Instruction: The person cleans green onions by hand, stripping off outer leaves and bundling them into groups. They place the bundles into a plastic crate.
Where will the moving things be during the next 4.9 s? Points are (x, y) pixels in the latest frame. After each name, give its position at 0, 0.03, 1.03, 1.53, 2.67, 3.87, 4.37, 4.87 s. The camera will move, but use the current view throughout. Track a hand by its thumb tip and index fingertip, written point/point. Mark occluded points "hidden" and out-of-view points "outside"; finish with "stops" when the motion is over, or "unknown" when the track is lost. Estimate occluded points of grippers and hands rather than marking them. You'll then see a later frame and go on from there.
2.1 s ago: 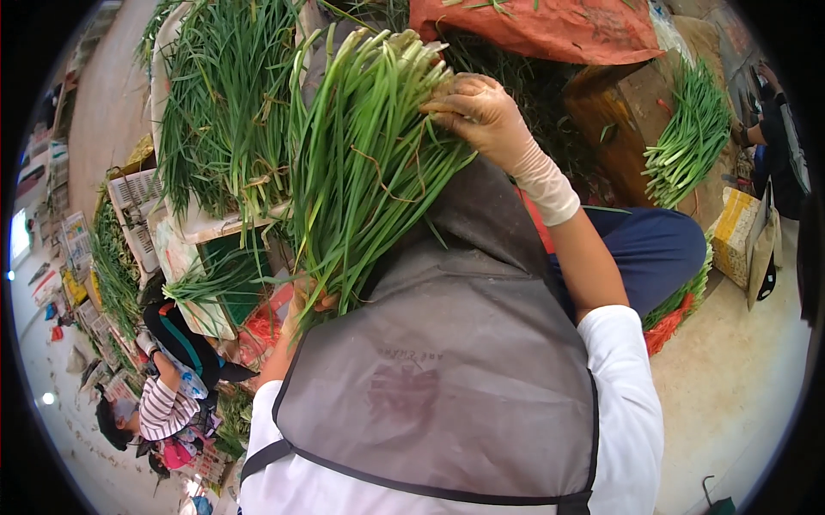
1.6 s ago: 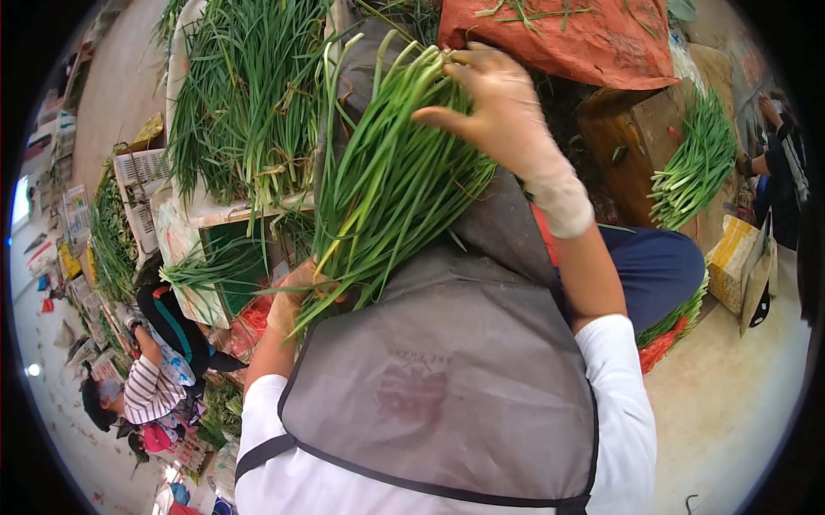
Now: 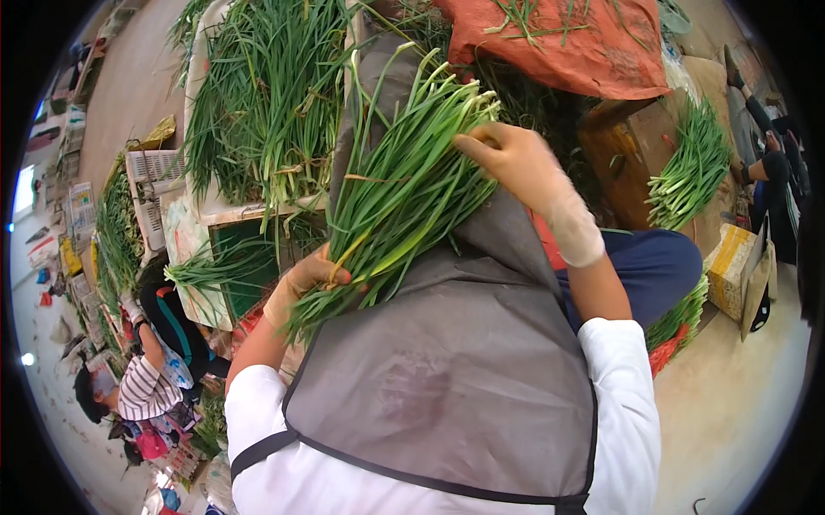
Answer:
bunch of green onions: (406, 187) (408, 183) (602, 15) outside stops
bunch of green onions: hidden hidden hidden (317, 91) (239, 87) (253, 24) outside outside
left hand: (347, 273)/(374, 230) (350, 280)/(371, 237) (258, 147)/(249, 145) (358, 149)/(301, 153) (166, 132)/(170, 115) (257, 37)/(257, 15) (344, 111)/(307, 87) (278, 126)/(277, 111)
right hand: (470, 142)/(482, 130) (474, 154)/(496, 132) outside (365, 48)/(353, 21) (279, 83)/(236, 39) (238, 45)/outside unknown

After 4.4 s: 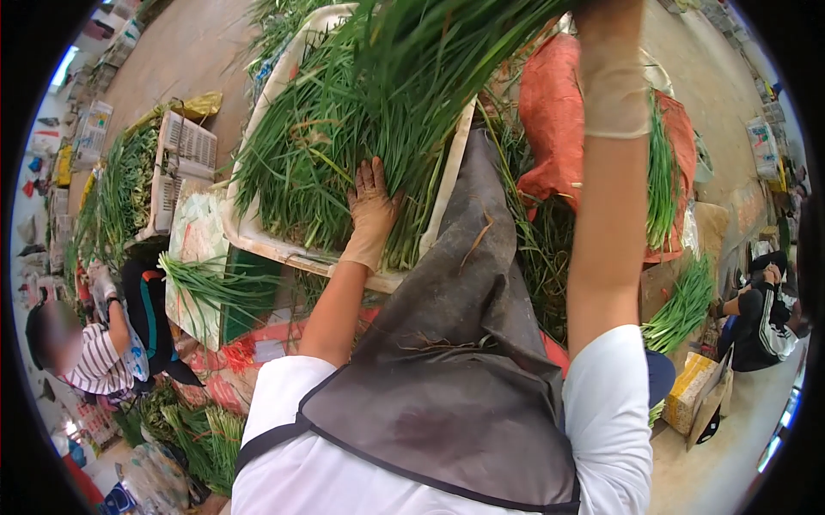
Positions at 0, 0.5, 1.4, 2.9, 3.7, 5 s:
bunch of green onions: (445, 45) (510, 97) (628, 251) (459, 289) (441, 275) (444, 285)
left hand: (399, 193)/(375, 156) (357, 200)/(352, 177) (629, 258)/(617, 179) (362, 360)/(374, 315) (348, 355)/(358, 323) (340, 343)/(343, 327)

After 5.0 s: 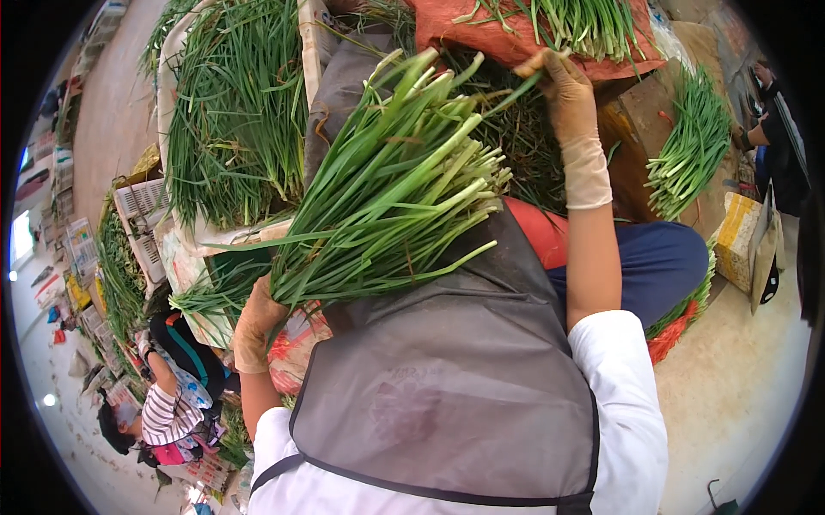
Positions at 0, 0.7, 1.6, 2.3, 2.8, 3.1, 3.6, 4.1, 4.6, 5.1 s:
bunch of green onions: (387, 193) (383, 196) (372, 191) (376, 187) (363, 199) (355, 196) (360, 198) (362, 193) stops
left hand: (302, 295)/(302, 278) (305, 289)/(307, 277) (323, 300)/(330, 281) (324, 301)/(329, 281) (325, 306)/(331, 287) (327, 308)/(332, 288) (327, 309)/(332, 288) (325, 305)/(330, 285) (329, 306)/(333, 286) (339, 310)/(344, 289)
right hand: (522, 71)/(510, 78) (493, 87)/(482, 92) (526, 103)/(525, 94) (575, 70)/(562, 72) (758, 157)/(752, 137) (521, 131)/(529, 87) (543, 99)/(557, 98) (539, 90)/(533, 90) (511, 108)/(502, 114) (479, 119)/(469, 120)

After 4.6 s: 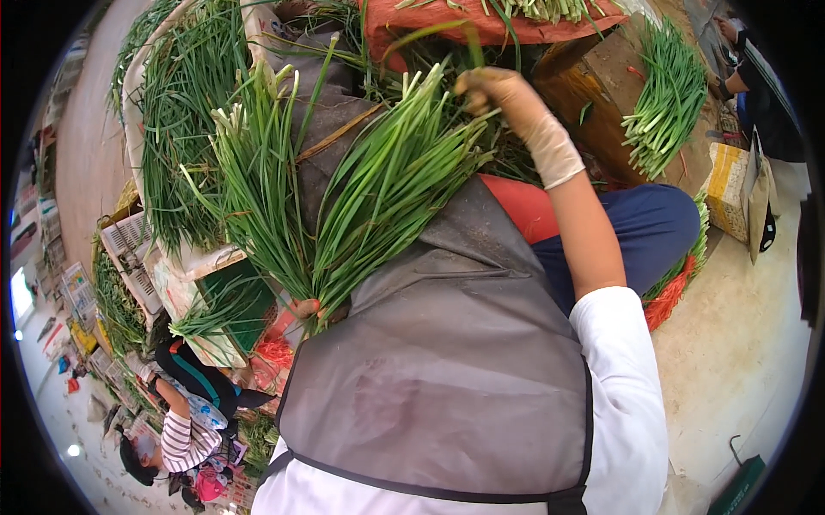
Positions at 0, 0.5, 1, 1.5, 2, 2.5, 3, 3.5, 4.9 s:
bunch of green onions: (335, 193) (326, 192) (331, 196) (333, 197) (334, 197) (328, 203) (332, 200) (330, 198) (237, 137)
left hand: (319, 311)/(320, 290) (330, 313)/(332, 291) (336, 307)/(337, 286) (340, 299)/(342, 278) (345, 287)/(346, 267) (341, 304)/(341, 281) (330, 315)/(329, 290) (328, 318)/(326, 293) (136, 283)/(122, 223)
right hand: (469, 84)/(462, 91) (435, 100)/(426, 103) (496, 85)/(506, 80) (485, 90)/(489, 96) (466, 96)/(455, 99) (418, 100)/(424, 76) (482, 100)/(495, 93) (380, 84)/(382, 80) unknown

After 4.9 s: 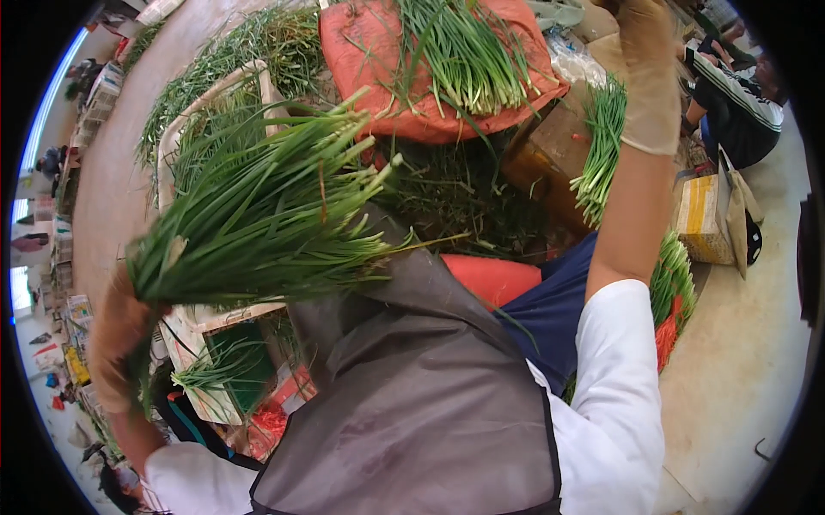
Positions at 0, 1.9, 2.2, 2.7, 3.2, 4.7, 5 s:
bunch of green onions: (258, 212) (460, 53) (431, 53) stops
bunch of green onions: hidden hidden hidden (263, 200) (264, 203) (197, 282) (171, 267)
left hand: (169, 297)/(166, 251) (385, 51)/(377, 45) (192, 219)/(195, 216) (309, 237)/(275, 253) (305, 237)/(289, 253) (180, 285)/(195, 254) (160, 280)/(172, 236)
right hand: outside (455, 28)/(480, 11) (360, 115)/(353, 96) (275, 218)/(273, 209) (274, 207)/(275, 201) (235, 307)/(217, 234) (190, 246)/(193, 216)

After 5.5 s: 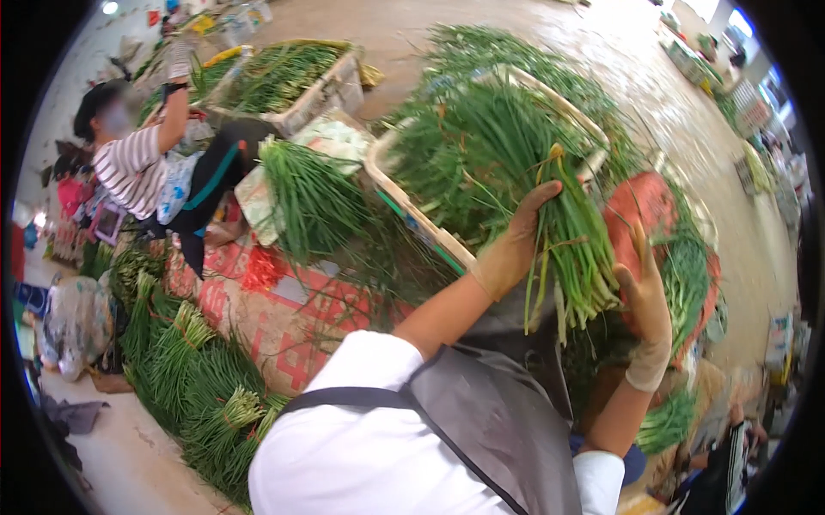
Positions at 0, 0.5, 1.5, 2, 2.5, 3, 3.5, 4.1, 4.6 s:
bunch of green onions: (548, 187) (595, 195) (544, 316) (519, 314) (517, 306) (488, 309) (514, 306) (539, 304) (527, 309)
left hand: (560, 186)/(580, 181) (630, 283)/(632, 255) (484, 324)/(495, 305) (452, 286)/(477, 270) (436, 292)/(455, 267) (410, 309)/(413, 304) (434, 319)/(432, 326) (444, 326)/(448, 321) (454, 327)/(461, 307)
right hand: (613, 267)/(638, 223) (615, 315)/(647, 274) (593, 340)/(612, 292) (634, 306)/(621, 307) (546, 303)/(560, 285) (601, 334)/(603, 319) (633, 333)/(624, 333) (602, 305)/(595, 303) (557, 292)/(560, 309)

